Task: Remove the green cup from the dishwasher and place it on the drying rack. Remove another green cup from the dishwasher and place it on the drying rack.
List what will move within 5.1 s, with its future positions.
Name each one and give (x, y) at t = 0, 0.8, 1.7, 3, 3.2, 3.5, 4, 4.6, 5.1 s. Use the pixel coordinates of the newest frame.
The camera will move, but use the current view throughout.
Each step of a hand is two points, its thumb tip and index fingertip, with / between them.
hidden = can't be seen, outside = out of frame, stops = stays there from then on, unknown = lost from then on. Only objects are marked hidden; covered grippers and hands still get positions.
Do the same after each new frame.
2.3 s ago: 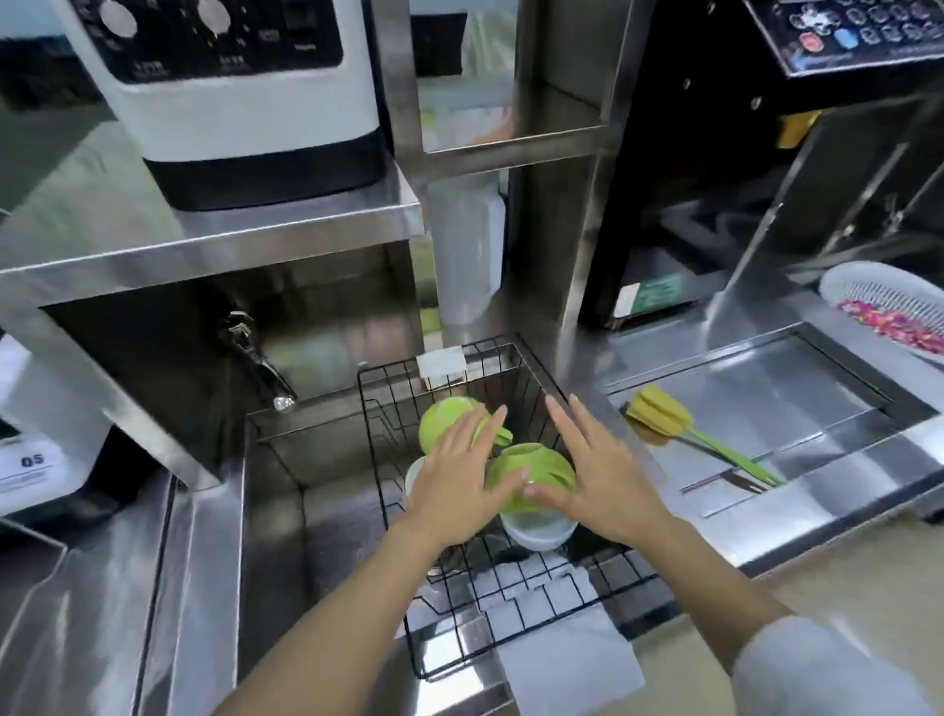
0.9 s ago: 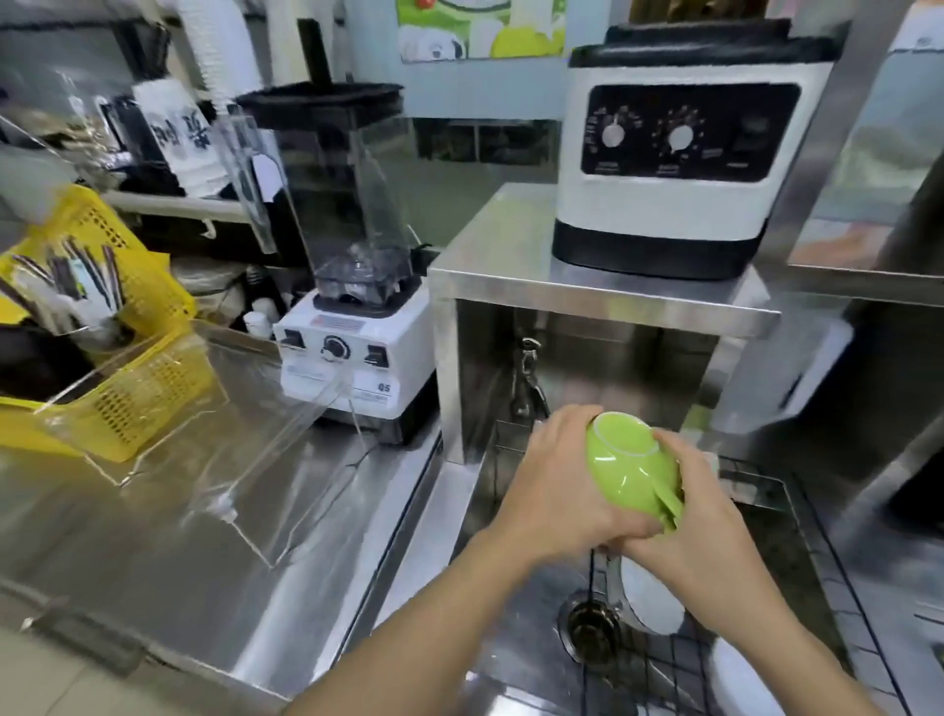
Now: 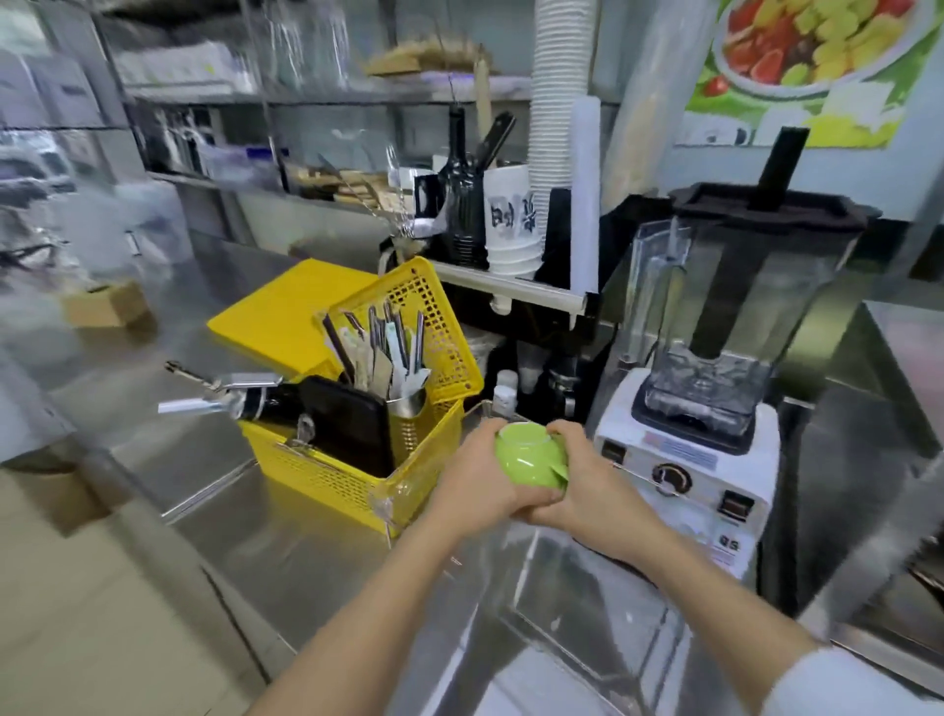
green cup: (529, 455) (516, 444) (494, 448) stops
green cup: outside outside outside outside outside outside (879, 611) (635, 517) (616, 517)
left hand: (562, 496)/(526, 431) (543, 451)/(512, 395) outside outside outside outside outside/(842, 500) (631, 581)/(631, 456) (692, 528)/(661, 434)
right hand: (508, 516)/(538, 429) (549, 460)/(570, 407) outside outside outside outside outside (667, 545)/(696, 552) (696, 526)/(700, 498)

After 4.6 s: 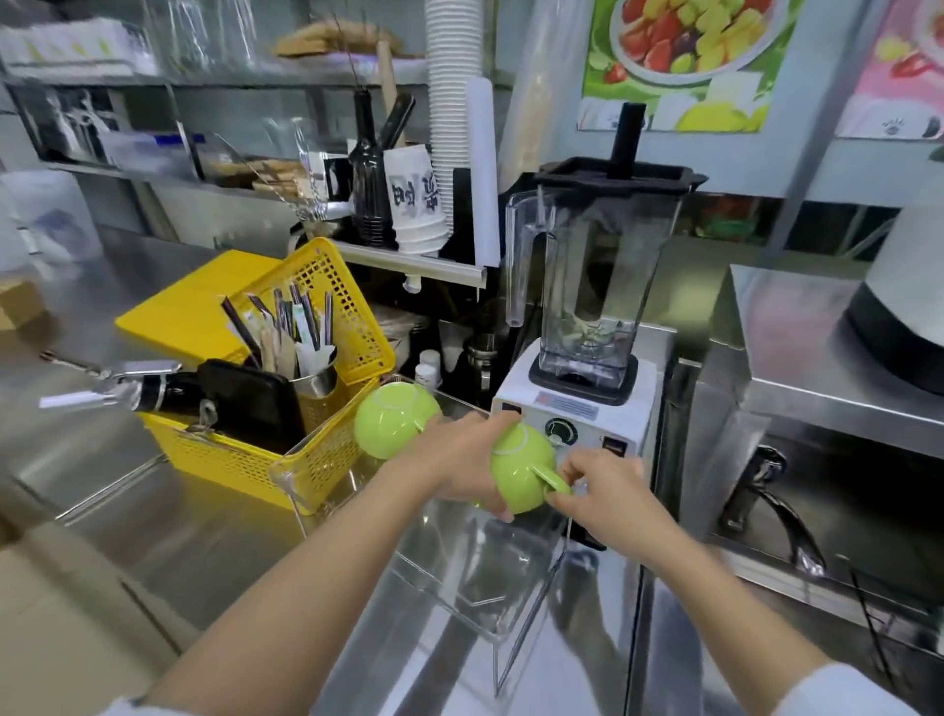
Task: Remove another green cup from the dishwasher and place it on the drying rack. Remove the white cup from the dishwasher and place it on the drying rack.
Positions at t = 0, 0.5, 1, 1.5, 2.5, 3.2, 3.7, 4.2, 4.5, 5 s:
green cup: (522, 466) (503, 468) (497, 462) stops
small white cup with gold handle: hidden hidden hidden outside (931, 667) (507, 463) (383, 464) (383, 478) (349, 475) (349, 475)
left hand: (512, 521)/(519, 412) (557, 466)/(539, 388) (939, 649)/(898, 553) outside outside/(916, 605) (488, 438)/(480, 440) (363, 400)/(336, 443) (371, 425)/(362, 462) (439, 413)/(420, 405) (908, 641)/(847, 583)
right hand: (543, 486)/(565, 489) (566, 466)/(574, 443) (892, 628)/(894, 565) outside outside/(924, 604) (471, 527)/(520, 424) (350, 505)/(399, 455) (338, 509)/(406, 473) (411, 482)/(437, 443) (860, 647)/(870, 580)

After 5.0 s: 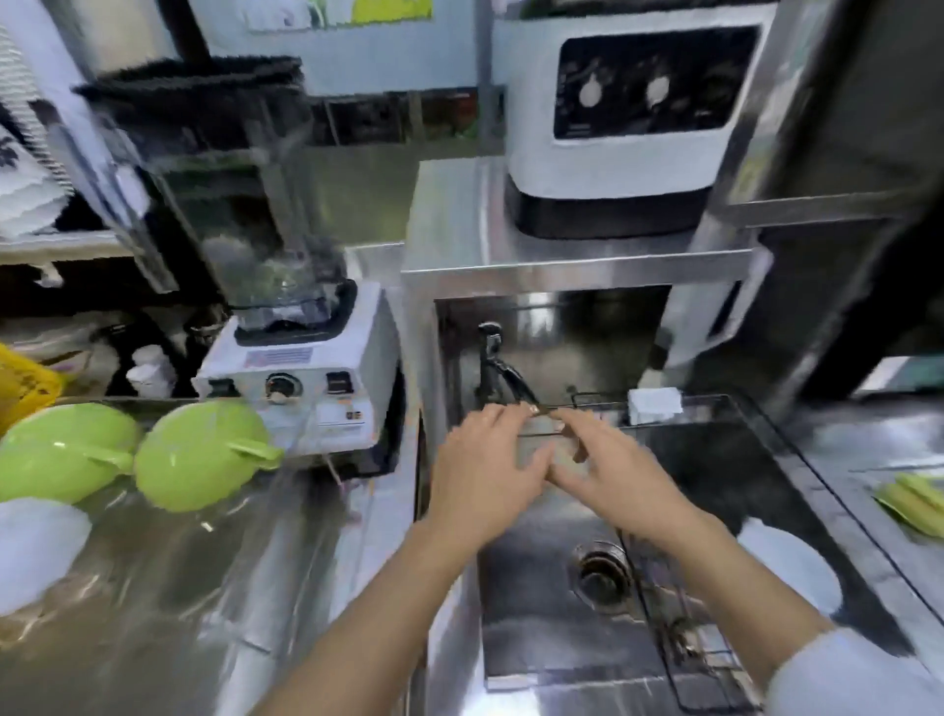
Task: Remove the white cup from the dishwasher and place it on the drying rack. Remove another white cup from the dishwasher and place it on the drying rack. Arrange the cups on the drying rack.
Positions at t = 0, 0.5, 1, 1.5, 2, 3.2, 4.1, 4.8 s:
green cup: (201, 453) (201, 453) (201, 453) (201, 453) (201, 453) (201, 453) (186, 455) (160, 465)
large white cup: (791, 568) (795, 572) (771, 528) (593, 478) (205, 503) (133, 570) stops
left hand: (552, 444)/(529, 416) (776, 550)/(734, 544) (716, 532)/(745, 504) (567, 411)/(572, 445) (237, 522)/(229, 443) (109, 474)/(118, 421) (145, 484)/(175, 425) (129, 526)/(163, 489)
right hand: (540, 462)/(543, 406) (776, 553)/(787, 521) (735, 487)/(739, 504) (591, 432)/(572, 436) (244, 514)/(245, 441) (252, 461)/(258, 446) (238, 435)/(253, 419) (154, 570)/(201, 551)

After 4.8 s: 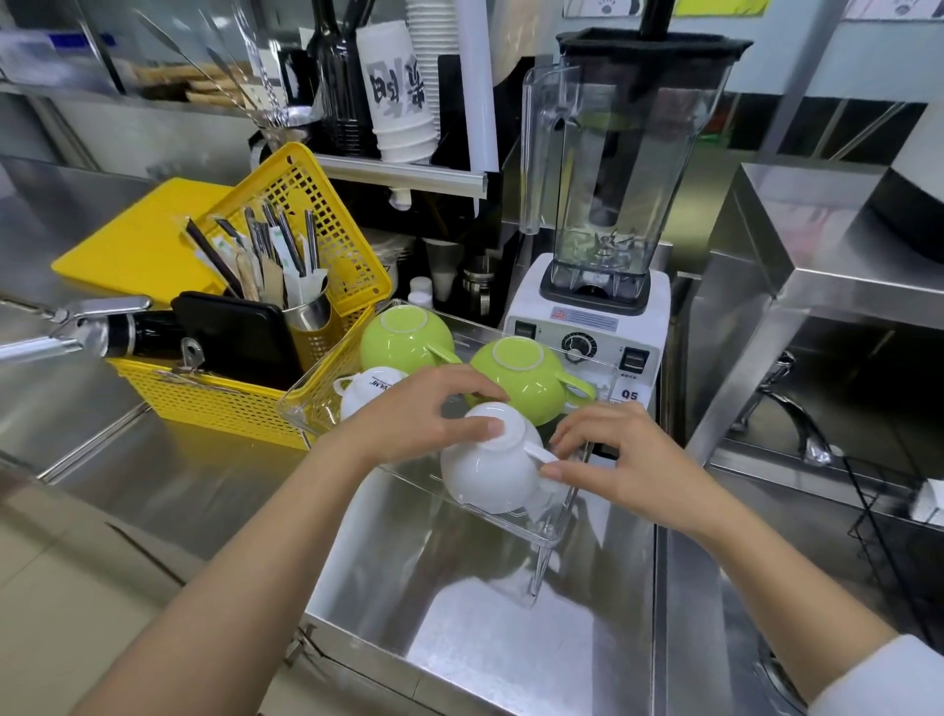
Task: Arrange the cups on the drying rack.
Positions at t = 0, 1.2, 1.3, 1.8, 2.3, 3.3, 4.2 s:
green cup: (407, 340) (407, 339) (408, 339) (406, 337) (382, 324) stops
small white cup with gold handle: (370, 394) (370, 394) (370, 394) (370, 394) (378, 409) (334, 342) (357, 388)
left hand: (505, 421)/(515, 400) (404, 331)/(414, 300) (408, 339)/(417, 310) (400, 334)/(411, 319) (378, 436)/(432, 379) (326, 391)/(390, 293) (355, 425)/(377, 357)
right hand: (538, 466)/(552, 466) (441, 342)/(459, 333) (436, 349)/(456, 341) (461, 343)/(476, 349) (404, 358)/(414, 340) (344, 379)/(349, 308) (386, 402)/(379, 388)

